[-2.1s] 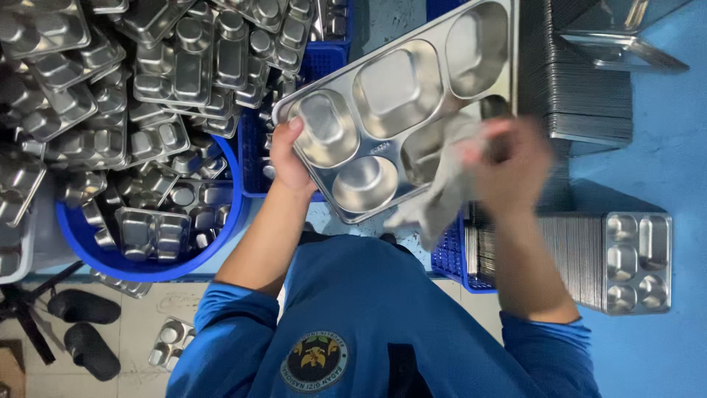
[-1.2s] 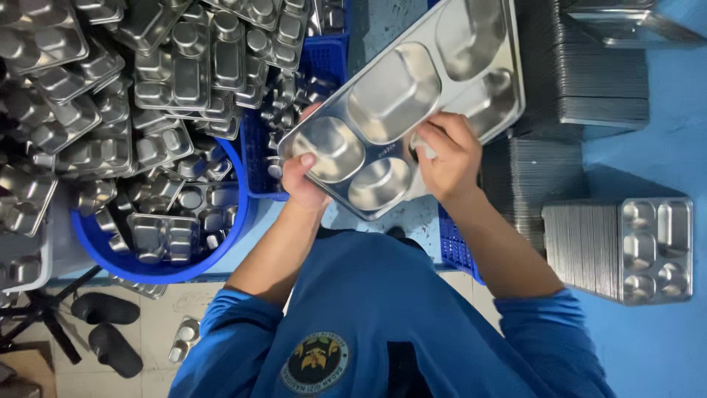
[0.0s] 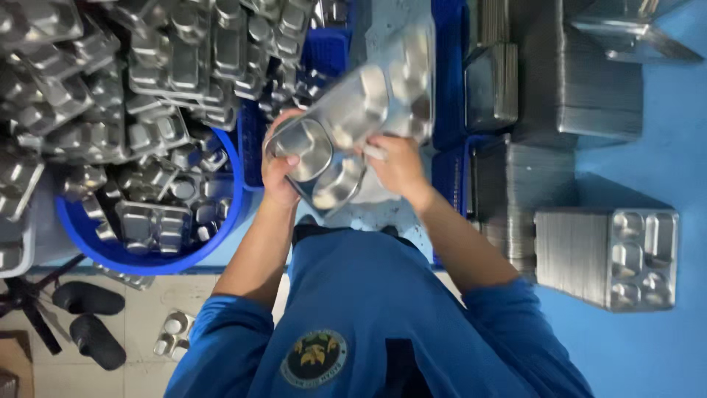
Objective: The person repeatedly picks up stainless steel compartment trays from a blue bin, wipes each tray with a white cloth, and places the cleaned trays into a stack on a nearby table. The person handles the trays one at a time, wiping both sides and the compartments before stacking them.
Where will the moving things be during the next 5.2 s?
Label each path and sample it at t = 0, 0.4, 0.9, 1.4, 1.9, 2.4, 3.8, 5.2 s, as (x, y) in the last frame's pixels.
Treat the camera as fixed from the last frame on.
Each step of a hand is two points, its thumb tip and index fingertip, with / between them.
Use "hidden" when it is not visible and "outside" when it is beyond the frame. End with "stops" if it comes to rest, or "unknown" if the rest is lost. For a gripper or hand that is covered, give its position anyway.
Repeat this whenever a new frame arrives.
white cloth: (376, 177) (473, 209) (533, 212) (519, 177) (511, 162) (520, 207) (569, 328) (383, 173)
steel compartment tray: (359, 124) (341, 88) (448, 122) (460, 159) (510, 175) (587, 162) (578, 235) (589, 236)
left hand: (289, 155)/(296, 112) (227, 109)/(248, 82) (344, 107)/(366, 93) (402, 132)/(424, 125) (464, 139)/(485, 125) (538, 144)/(567, 117) (502, 275)/(518, 257) (383, 169)/(380, 160)
right hand: (371, 157)/(370, 142) (491, 199)/(483, 177) (573, 197)/(585, 185) (522, 150)/(545, 121) (458, 184)/(504, 146) (447, 221)/(503, 187) (595, 328)/(600, 330) (409, 172)/(405, 168)

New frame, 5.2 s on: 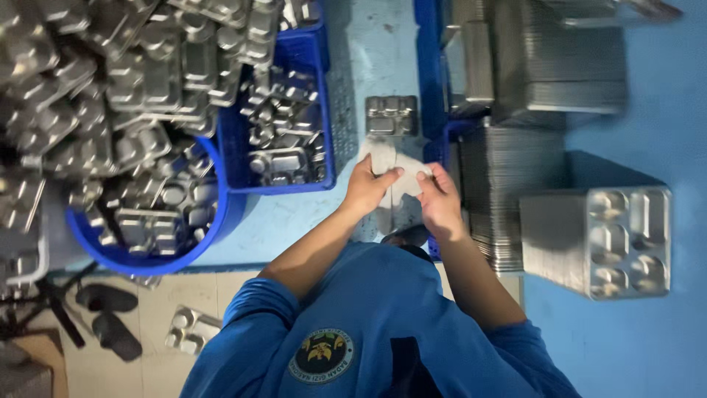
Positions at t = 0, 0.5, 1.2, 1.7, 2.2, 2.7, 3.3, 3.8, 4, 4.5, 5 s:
white cloth: (395, 175) (263, 190) (132, 219) (96, 216) (123, 202) (77, 207) (138, 163) (19, 185) outside (106, 238) (60, 195)
steel compartment tray: (149, 232) (149, 232) (149, 232) (149, 232) (149, 232) (173, 200) (227, 205) (206, 187) (184, 187) (149, 138) (144, 166)
left hand: (396, 171)/(393, 162) (250, 198)/(248, 193) (127, 249)/(135, 248) (110, 245)/(104, 244) (114, 248)/(108, 234) (109, 272)/(111, 265) (49, 272)/(66, 255) (47, 265)/(71, 224) (25, 274)/(27, 224) outside outside
right hand: (422, 174)/(418, 170) (291, 185)/(282, 175) (148, 202)/(146, 200) (90, 196)/(91, 185) (127, 194)/(131, 193) (71, 208)/(79, 200) (128, 155)/(121, 160) (37, 203)/outside (24, 283)/outside (112, 263)/(89, 231) (92, 239)/(46, 195)

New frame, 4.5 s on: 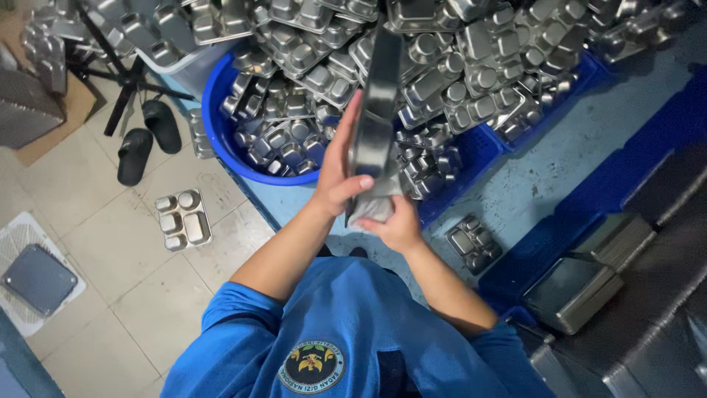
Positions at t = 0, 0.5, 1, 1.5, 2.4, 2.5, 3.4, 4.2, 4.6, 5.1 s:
white cloth: (376, 201) (389, 147) (438, 103) (445, 164) (487, 126) (460, 114) (382, 208) (428, 209) (540, 170) (524, 137)
steel compartment tray: (376, 116) (352, 131) (345, 144) (356, 151) (372, 163) (387, 167) (361, 109) (431, 106) (428, 158) (432, 205)
left hand: (359, 180)/(351, 101) (322, 194)/(341, 146) (265, 195)/(288, 139) (270, 189)/(304, 158) (311, 241)/(341, 166) (345, 259)/(371, 173) (356, 227)/(369, 138) (326, 130)/(348, 110) (329, 174)/(362, 136) (403, 170)/(450, 127)
right hand: (359, 222)/(371, 185) (365, 192)/(383, 140) (405, 147)/(437, 108) (460, 129)/(445, 122) (500, 165)/(474, 122) (450, 162)/(438, 126) (399, 188)/(381, 165) (451, 183)/(457, 175) (513, 182)/(528, 169) (525, 158)/(538, 151)

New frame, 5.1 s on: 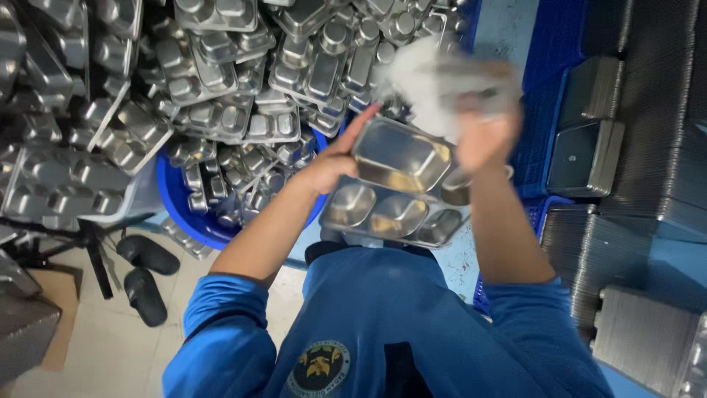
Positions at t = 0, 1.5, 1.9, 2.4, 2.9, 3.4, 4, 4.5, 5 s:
white cloth: (436, 86) (437, 132) (443, 175) (441, 172) (384, 178) (375, 159) (371, 161) (434, 123) (381, 193)
steel compartment tray: (407, 182) (442, 124) (463, 137) (455, 132) (450, 147) (449, 141) (448, 127) (435, 125) (431, 126)
left hand: (357, 173)/(376, 110) (342, 125)/(360, 106) (346, 119)/(367, 99) (355, 118)/(370, 96) (346, 131)/(367, 118) (346, 125)/(363, 103) (340, 108)/(360, 90) (384, 148)/(377, 101) (368, 147)/(360, 106)
right hand: (448, 105)/(457, 91) (439, 115)/(445, 98) (371, 138)/(366, 120) (367, 131)/(371, 131) (379, 162)/(369, 143) (360, 199)/(364, 135) (359, 189)/(360, 132) (428, 126)/(416, 100) (383, 180)/(370, 162)

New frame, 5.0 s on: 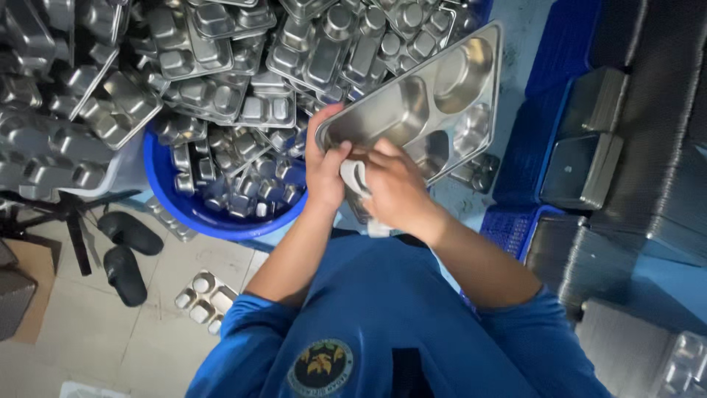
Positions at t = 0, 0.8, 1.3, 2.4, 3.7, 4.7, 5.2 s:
white cloth: (362, 190) (378, 202) (600, 234) (655, 320) (608, 377) (369, 243) (293, 237)
steel compartment tray: (411, 122) (431, 119) (525, 107) outside outside hidden hidden
left hand: (350, 142)/(340, 98) (327, 130)/(344, 102) (374, 91)/(413, 74) (687, 216)/outside (630, 301)/(634, 288) (361, 261)/(356, 245) (282, 260)/(283, 255)
right hand: (365, 176)/(351, 158) (413, 196)/(401, 177) (639, 249)/(645, 216) (615, 288)/(671, 268) (654, 391)/(633, 379) (381, 243)/(377, 236) (306, 222)/(307, 209)

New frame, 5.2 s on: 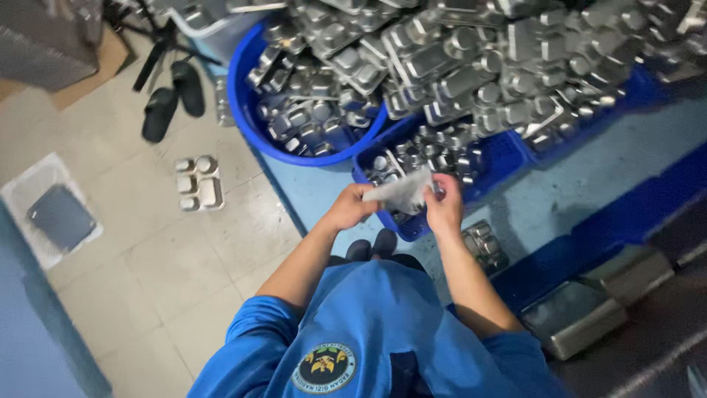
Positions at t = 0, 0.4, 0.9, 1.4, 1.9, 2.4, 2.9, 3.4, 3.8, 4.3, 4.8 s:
white cloth: (400, 192) (366, 143) (339, 97) (335, 103) (322, 98) (338, 31) (472, 59) (365, 59) (394, 91) (367, 87) (465, 31)
steel compartment tray: hidden hidden hidden (316, 34) (297, 61) (327, 40) (361, 70) (355, 8) (356, 39) (355, 9) (369, 49)
left hand: (382, 204)/(382, 200) (388, 182)/(380, 174) (320, 97)/(315, 89) (320, 39)/(307, 21) (320, 65)/(318, 65) (315, 59)/(318, 66) (292, 70)/(311, 76) (259, 2)/outside (266, 28)/(284, 40) outside (276, 13)/(294, 25)
right hand: (420, 190)/(425, 179) (386, 143)/(370, 154) (348, 88)/(335, 92) (350, 99)/(342, 104) (339, 97)/(331, 100) (312, 78)/(327, 53) (462, 71)/(461, 67) (356, 98)/(359, 89) (418, 82)/(405, 77) (360, 110)/(357, 101) (429, 68)/(429, 57)

